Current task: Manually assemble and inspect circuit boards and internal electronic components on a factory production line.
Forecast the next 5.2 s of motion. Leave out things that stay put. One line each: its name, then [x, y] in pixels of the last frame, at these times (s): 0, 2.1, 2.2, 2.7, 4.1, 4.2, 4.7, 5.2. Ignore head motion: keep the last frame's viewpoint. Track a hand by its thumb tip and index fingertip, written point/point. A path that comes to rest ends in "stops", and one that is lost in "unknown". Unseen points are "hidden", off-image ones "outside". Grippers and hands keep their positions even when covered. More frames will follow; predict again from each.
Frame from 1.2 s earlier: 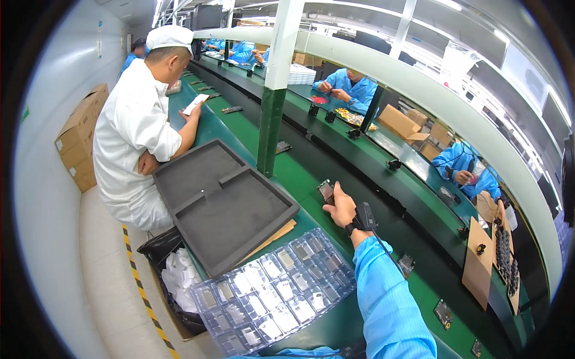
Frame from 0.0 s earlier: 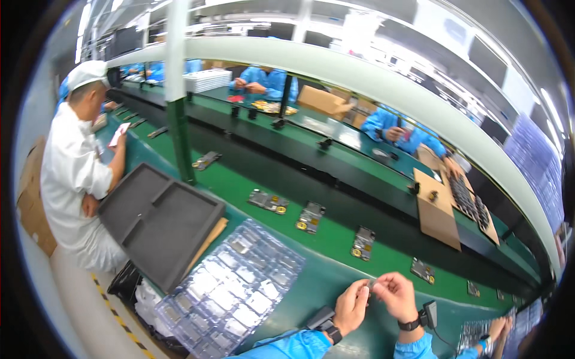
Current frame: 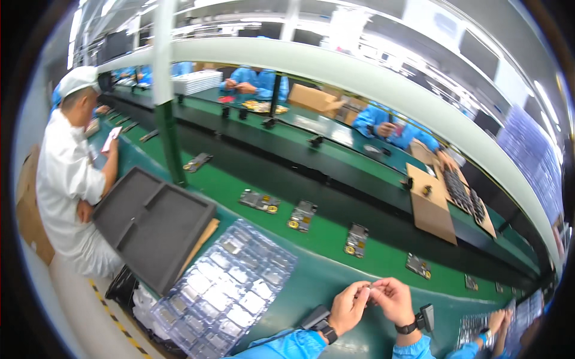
circuit board with yellow ring: [357, 240] [377, 326] [376, 327] [373, 329] [361, 334] [360, 334] [363, 336] [357, 336]
small metal shield cover: [370, 286] [373, 326] [373, 327] [375, 326] [370, 327] stops
left hand: [363, 290]/[366, 284] [365, 329]/[375, 313] [365, 329]/[374, 313] [369, 329]/[374, 315] [367, 324]/[367, 317] [366, 324]/[366, 317] [366, 326]/[367, 318] [362, 324]/[359, 317]
right hand: [371, 288]/[372, 283] [378, 336]/[381, 328] [379, 336]/[381, 328] [378, 337]/[379, 330] [373, 338]/[375, 330] [373, 337]/[375, 329] [372, 333]/[377, 322] [375, 328]/[376, 319]

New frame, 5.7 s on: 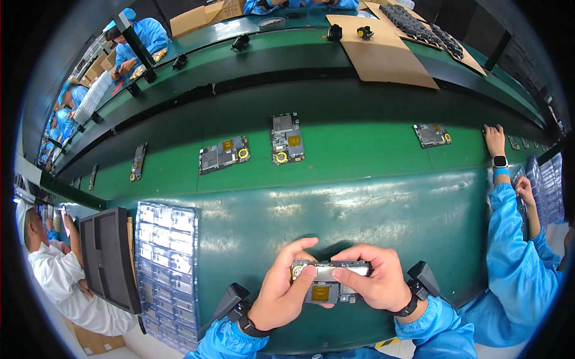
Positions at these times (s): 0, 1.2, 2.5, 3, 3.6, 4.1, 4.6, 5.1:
circuit board with yellow ring: [330, 279] [194, 112] [318, 134] stops
small metal shield cover: hidden hidden hidden [156, 227] [222, 202] [316, 169] [291, 196] [295, 198]
left hand: [313, 268]/[313, 241] [330, 222]/[315, 194] [171, 264]/[159, 254] [170, 256]/[161, 249] [233, 246]/[222, 232] [323, 216]/[320, 207] [284, 190]/[284, 186] [290, 189]/[292, 185]
right hand: [337, 273]/[334, 261] [144, 162]/[143, 119] [181, 312]/[172, 309] [163, 225]/[150, 218] [151, 226]/[151, 220] [314, 163]/[310, 160] [296, 196]/[292, 187] [304, 206]/[303, 194]

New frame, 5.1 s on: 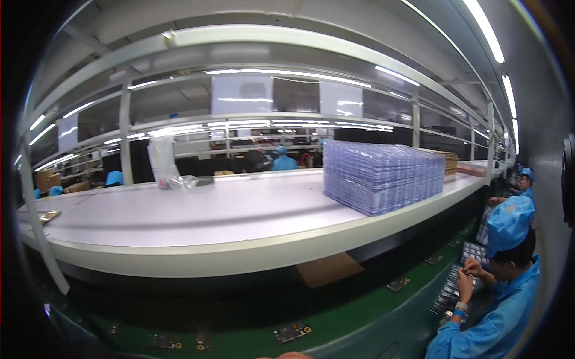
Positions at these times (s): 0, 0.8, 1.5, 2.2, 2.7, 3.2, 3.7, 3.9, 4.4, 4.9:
circuit board with yellow ring: [165, 342] [165, 342] [165, 342] [187, 342] [194, 342] [238, 337] outside [302, 353] [274, 341] [218, 336]
small metal shield cover: outside outside outside outside outside [296, 347] [295, 342] [308, 322] [312, 317] outside
left hand: outside/[270, 358] outside outside [216, 348]/[210, 343] [203, 348]/[178, 338] [238, 343]/[230, 333] [296, 358]/[287, 342] [287, 354]/[287, 335] [256, 343]/[256, 333] [225, 341]/[219, 339]
right hand: outside outside outside outside outside [301, 348]/[297, 343] [305, 343]/[301, 339] [314, 330]/[310, 325] [320, 325]/[318, 320] outside

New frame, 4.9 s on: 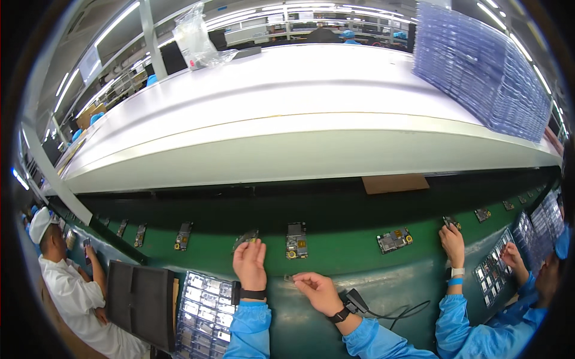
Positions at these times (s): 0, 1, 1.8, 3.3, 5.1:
circuit board with yellow ring: [246, 241] [266, 242] [286, 247] stops
circuit board with yellow ring: [183, 235] [183, 235] [183, 235] [280, 263] [296, 288]
small metal shield cover: [288, 278] [291, 284] [292, 282] [298, 270] [302, 287]
left hand: [253, 246]/[248, 243] [272, 247]/[268, 244] [242, 242]/[240, 236] [264, 256]/[261, 244] [291, 283]/[292, 271]
right hand: [299, 282]/[297, 276] [300, 289]/[298, 285] [298, 287]/[298, 281] [309, 277]/[308, 271] [314, 293]/[309, 289]

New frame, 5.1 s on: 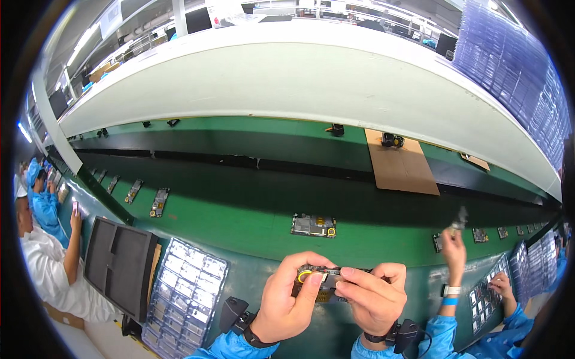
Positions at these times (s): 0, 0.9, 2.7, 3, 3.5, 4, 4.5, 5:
circuit board with yellow ring: [331, 282] [330, 285] [341, 284] [347, 284] [340, 288] [343, 285] [327, 291] [317, 247]
small metal shield cover: [330, 281] [329, 284] [337, 282] [342, 282] [335, 283] [340, 278] [326, 264] [314, 252]
left hand: [318, 275]/[321, 260] [320, 282]/[310, 272] [323, 282]/[311, 266] [326, 290]/[321, 261] [324, 279]/[319, 258] [330, 277]/[333, 258] [327, 285]/[329, 277] [309, 254]/[309, 245]
right hand: [340, 289]/[339, 284] [334, 295]/[340, 287] [342, 290]/[359, 265] [349, 290]/[370, 271] [346, 282]/[361, 269] [350, 278]/[364, 258] [332, 281]/[338, 264] [332, 274]/[344, 247]

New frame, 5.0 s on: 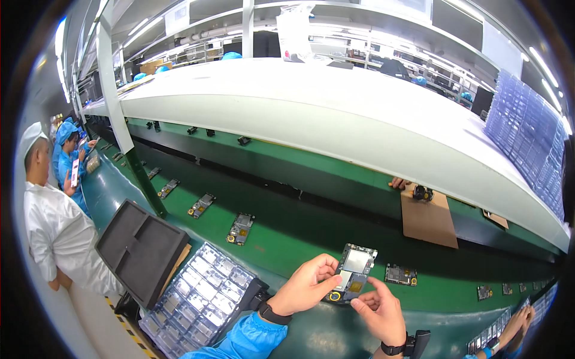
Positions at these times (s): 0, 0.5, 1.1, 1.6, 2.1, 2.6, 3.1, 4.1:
circuit board with yellow ring: [351, 274] [355, 267] [363, 280] [365, 298] [353, 300] [349, 308] [346, 292] [346, 292]
small metal shield cover: [343, 280] [349, 275] [355, 289] [350, 303] [342, 300] [340, 304] [342, 286] [343, 286]
left hand: [340, 280]/[341, 273] [346, 275]/[344, 266] [351, 292]/[349, 279] [346, 303]/[349, 290] [340, 297]/[349, 283] [340, 299]/[348, 284] [324, 267]/[338, 264] [322, 267]/[334, 259]
right hand: [355, 302]/[369, 281] [364, 298]/[366, 295] [361, 309]/[371, 287] [359, 320]/[365, 300] [356, 324]/[361, 312] [374, 312]/[374, 304] [368, 305]/[366, 298] [362, 308]/[359, 304]

